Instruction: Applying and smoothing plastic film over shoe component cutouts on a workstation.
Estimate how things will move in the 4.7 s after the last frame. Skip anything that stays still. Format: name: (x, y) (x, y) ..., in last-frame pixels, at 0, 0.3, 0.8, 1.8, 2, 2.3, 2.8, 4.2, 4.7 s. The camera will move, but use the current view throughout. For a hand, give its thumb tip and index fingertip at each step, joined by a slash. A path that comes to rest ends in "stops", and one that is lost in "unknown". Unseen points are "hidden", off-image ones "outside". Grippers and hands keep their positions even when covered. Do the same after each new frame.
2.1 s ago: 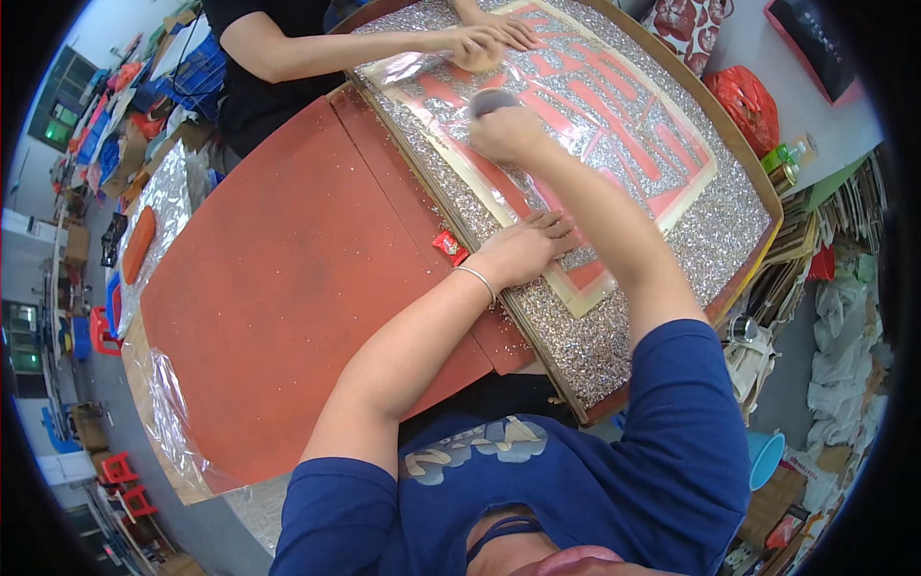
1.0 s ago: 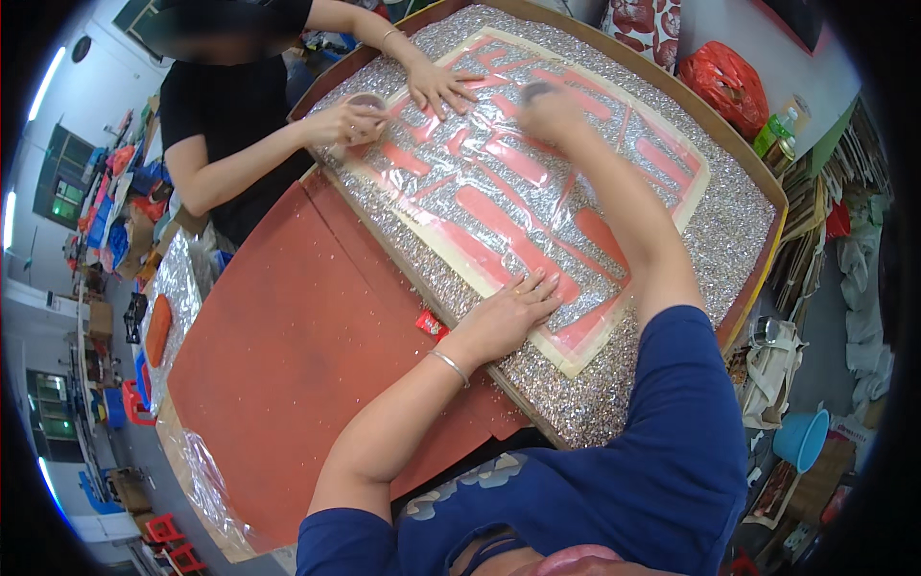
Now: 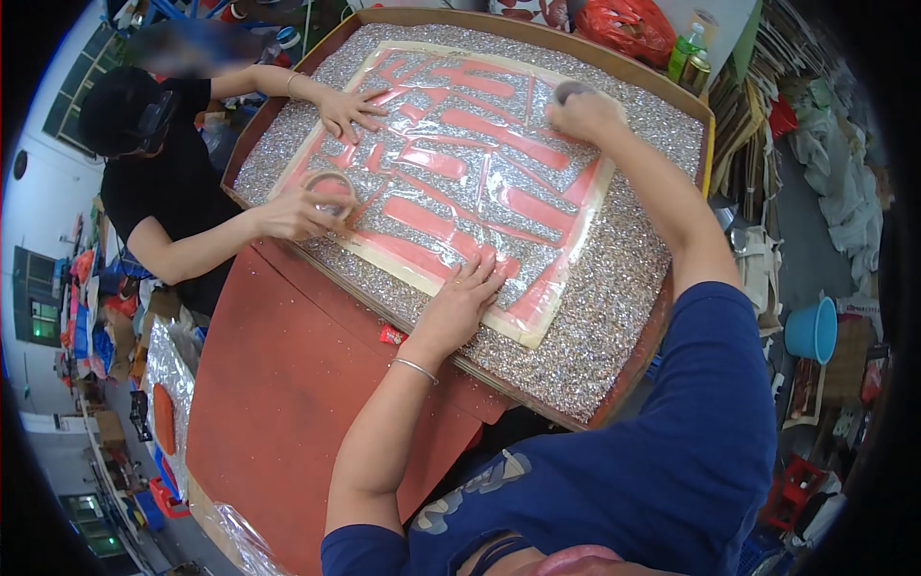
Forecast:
roll of beige masking tape: (574, 96) (605, 108) (515, 205) (484, 294) (482, 293) (492, 295) (506, 256) (568, 174) (662, 147)
left hand: (493, 300)/(503, 272) (492, 293)/(504, 269) (490, 294)/(498, 269) (469, 276)/(461, 274) (460, 273)/(456, 279) (470, 279)/(465, 283) (480, 287)/(468, 288) (483, 284)/(469, 288) (474, 282)/(464, 281)
right hand: (552, 114)/(574, 116) (573, 130)/(592, 131) (573, 162)/(545, 192) (504, 298)/(490, 292) (499, 314)/(493, 286) (487, 317)/(492, 246) (509, 243)/(497, 211) (561, 210)/(548, 182) (518, 279)/(520, 216)

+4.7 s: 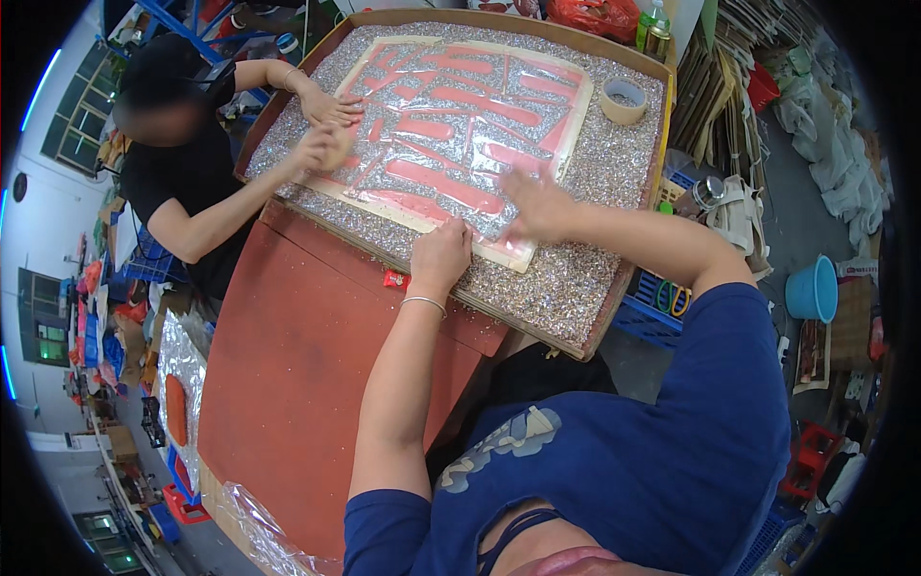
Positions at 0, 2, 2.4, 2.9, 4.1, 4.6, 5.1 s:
pink cutout template with taped border: (453, 137) outside (357, 21) (302, 381) (323, 374) (320, 375) (324, 341)
clear plastic film sheet with rhinestones: (453, 137) outside (329, 44) (285, 420) (301, 416) (297, 421) (319, 436)
long pink insert strip: (443, 186) hidden hidden (306, 409) (318, 421) (318, 421) hidden
left hand: (470, 230)/(461, 231) (497, 191)/(487, 189) (271, 204)/(334, 161) (247, 480)/(246, 445) (357, 516)/(364, 511) (348, 509)/(358, 506) (359, 507)/(362, 511)
right hand: (509, 229)/(507, 175) outside (344, 138)/(302, 122) (361, 498)/(334, 504) (352, 502)/(360, 497) (350, 514)/(360, 503) (310, 376)/(310, 374)

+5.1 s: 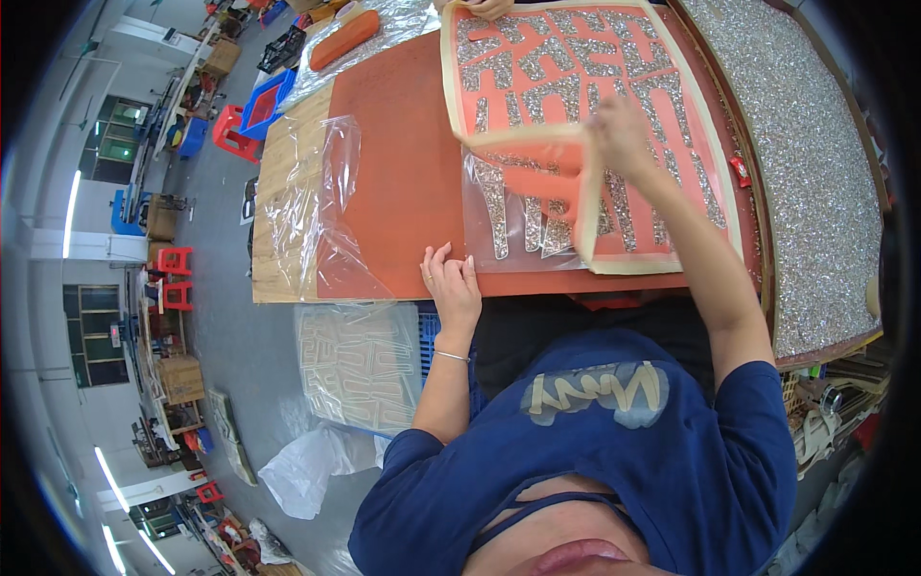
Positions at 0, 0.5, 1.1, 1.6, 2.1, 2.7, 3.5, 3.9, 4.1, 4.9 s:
pink cutout template with taped border: (590, 122) (603, 121) (579, 141) (574, 152) (593, 153) (572, 151) (557, 129) (559, 140) (557, 127) (568, 115)
long pink insert strip: hidden hidden (552, 170) (550, 164) (703, 93) hidden hidden hidden hidden hidden
left hand: (472, 262)/(464, 267) (418, 252)/(420, 238) (541, 249)/(533, 222) (545, 247)/(538, 217) (559, 257)/(544, 217) (587, 257)/(579, 242) (606, 239)/(589, 202) (601, 249)/(594, 225) (603, 240)/(590, 210) (613, 237)/(605, 214)
right hand: (597, 126)/(597, 126) (641, 60)/(643, 81) (573, 237)/(566, 219) (559, 250)/(563, 240) (725, 141)/(718, 123) (687, 240)/(683, 231) (675, 203)/(662, 182) (676, 192)/(665, 170) (666, 181)/(656, 159) (641, 134)/(635, 117)

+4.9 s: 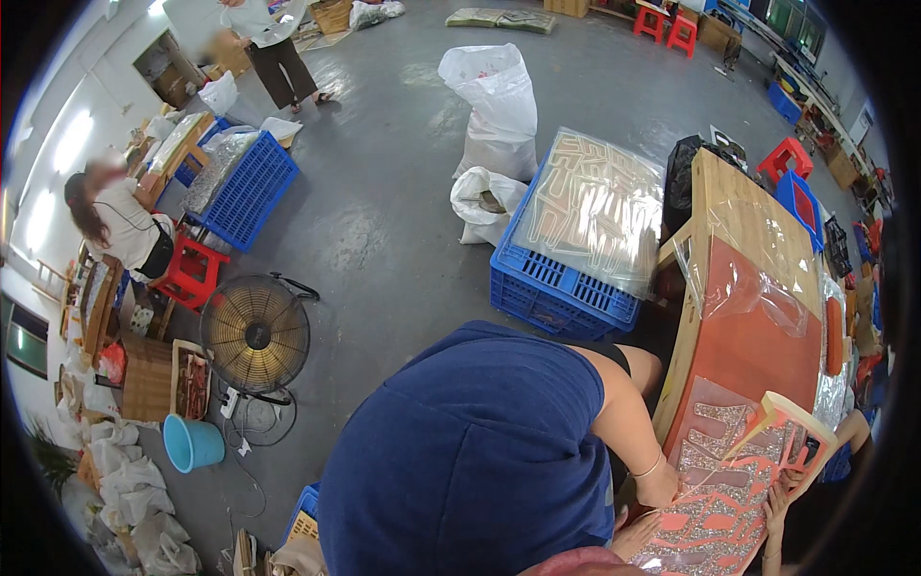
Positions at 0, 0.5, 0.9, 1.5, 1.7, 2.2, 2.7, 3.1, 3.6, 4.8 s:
pink cutout template with taped border: (734, 501) (734, 501) (741, 527) (712, 504) (728, 519) (754, 485) (789, 500) (733, 480) (727, 484) (753, 468)
left hand: (647, 502)/(660, 501) (640, 508)/(655, 505) (630, 513)/(632, 506) (607, 545)/(611, 555) (612, 531)/(620, 548) (632, 543)/(654, 551) (666, 549)/(673, 540) (659, 537)/(690, 530) (666, 541)/(693, 530) (663, 545)/(698, 529)
right hand: (691, 546)/(699, 545) (716, 547)/(721, 549) outside (601, 575)/outside outside (713, 559)/(713, 561) outside (711, 514)/(708, 516) (705, 513)/(702, 516) (635, 557)/(670, 556)

